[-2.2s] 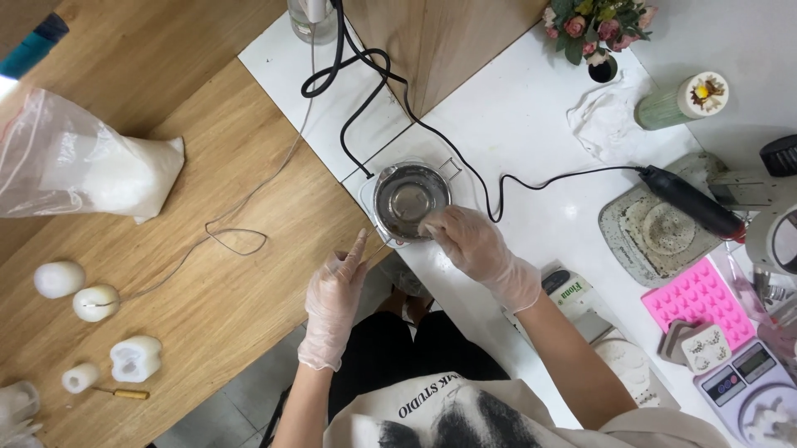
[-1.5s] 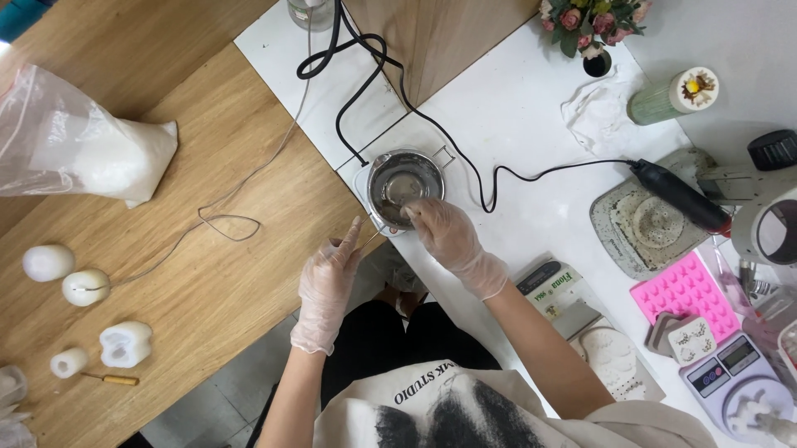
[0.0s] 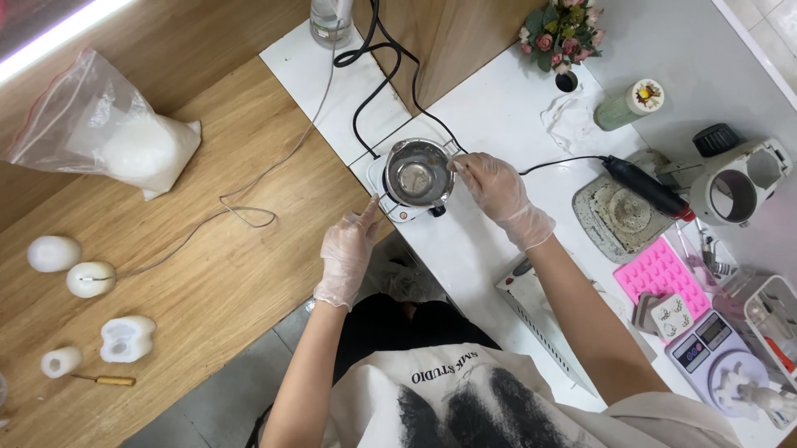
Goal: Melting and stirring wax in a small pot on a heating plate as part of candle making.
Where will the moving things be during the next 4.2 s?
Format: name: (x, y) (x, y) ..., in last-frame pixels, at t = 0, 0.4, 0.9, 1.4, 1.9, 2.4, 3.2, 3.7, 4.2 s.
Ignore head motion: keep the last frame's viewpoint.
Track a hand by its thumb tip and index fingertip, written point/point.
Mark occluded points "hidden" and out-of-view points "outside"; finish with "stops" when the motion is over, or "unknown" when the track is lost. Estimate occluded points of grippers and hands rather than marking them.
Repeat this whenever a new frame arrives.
metal stirring spoon: (438, 171) (434, 170) (430, 169) (431, 163) (431, 169) (437, 155) (425, 173) (421, 170) (434, 167)
right hand: (458, 171)/(457, 162) (450, 171)/(450, 163) (442, 168)/(443, 160) (444, 163)/(448, 160) (448, 149)/(448, 158) (449, 146)/(444, 155) (435, 156)/(434, 168) (429, 156)/(431, 169) (438, 154)/(445, 157)

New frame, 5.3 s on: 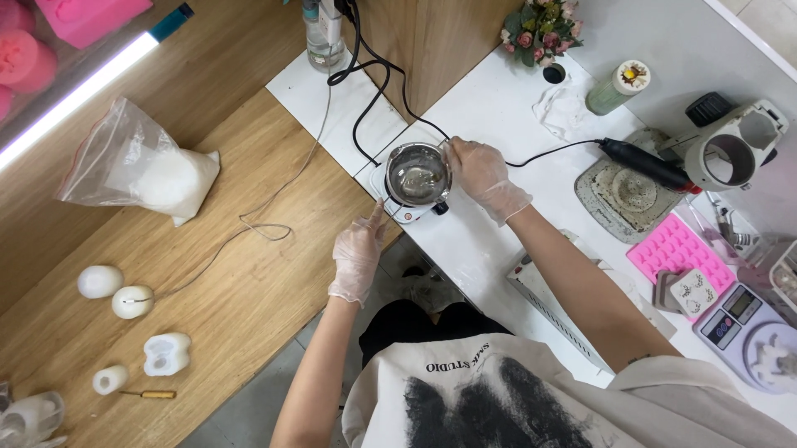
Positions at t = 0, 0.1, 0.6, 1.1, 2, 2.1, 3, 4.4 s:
right hand: (448, 147)/(454, 149) (442, 154)/(445, 164) (445, 149)/(446, 167) (447, 144)/(455, 155) (435, 155)/(436, 165) (442, 148)/(442, 158) stops

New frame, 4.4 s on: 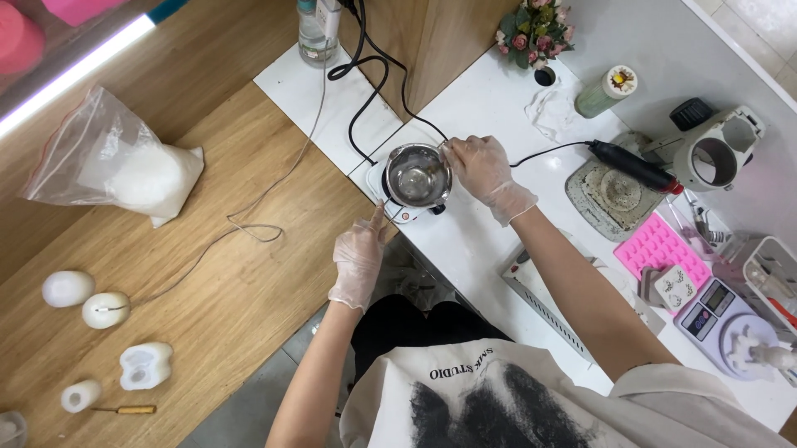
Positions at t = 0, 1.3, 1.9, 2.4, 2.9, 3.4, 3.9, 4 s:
metal stirring spoon: (438, 159) (439, 163) (436, 176) (439, 169) (436, 164) (438, 174) (434, 177) (432, 178)
right hand: (445, 151)/(449, 156) (451, 144)/(451, 153) (443, 157)/(442, 172) (450, 147)/(450, 160) (450, 142)/(447, 155) (457, 177)/(448, 165) (446, 188)/(445, 176) (445, 185)/(441, 179)

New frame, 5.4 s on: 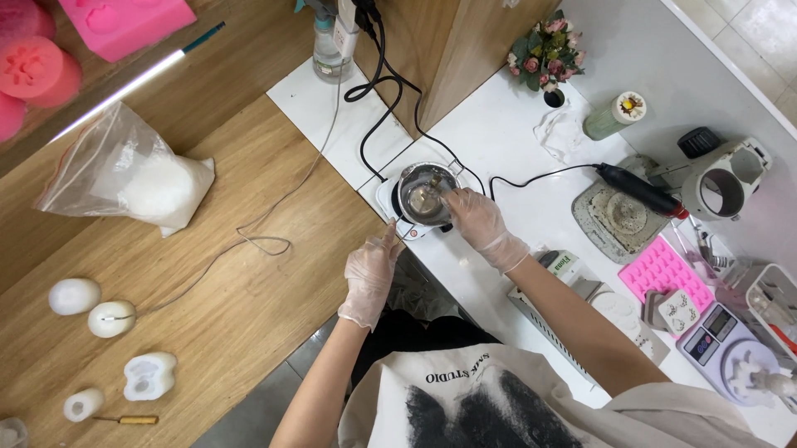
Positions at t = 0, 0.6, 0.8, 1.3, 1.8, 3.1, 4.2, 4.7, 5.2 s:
right hand: (450, 206)/(448, 195) (455, 201)/(449, 189) (453, 202)/(448, 191) (456, 205)/(446, 190) (451, 209)/(440, 189) (451, 204)/(440, 190) (442, 207)/(430, 193) (444, 208)/(436, 197) (452, 204)/(446, 193)

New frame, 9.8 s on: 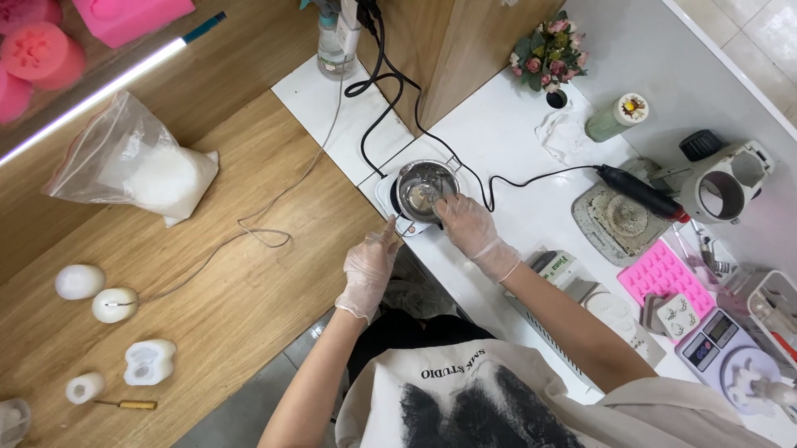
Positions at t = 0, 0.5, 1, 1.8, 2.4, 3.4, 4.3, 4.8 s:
metal stirring spoon: (432, 199) (433, 197) (431, 194) (439, 183) (443, 182) (439, 183) stops
right hand: (448, 216)/(445, 205) (442, 210)/(439, 202) (440, 206)/(439, 196) (447, 180)/(446, 182) (448, 177)/(445, 176) (444, 177)/(442, 176) stops

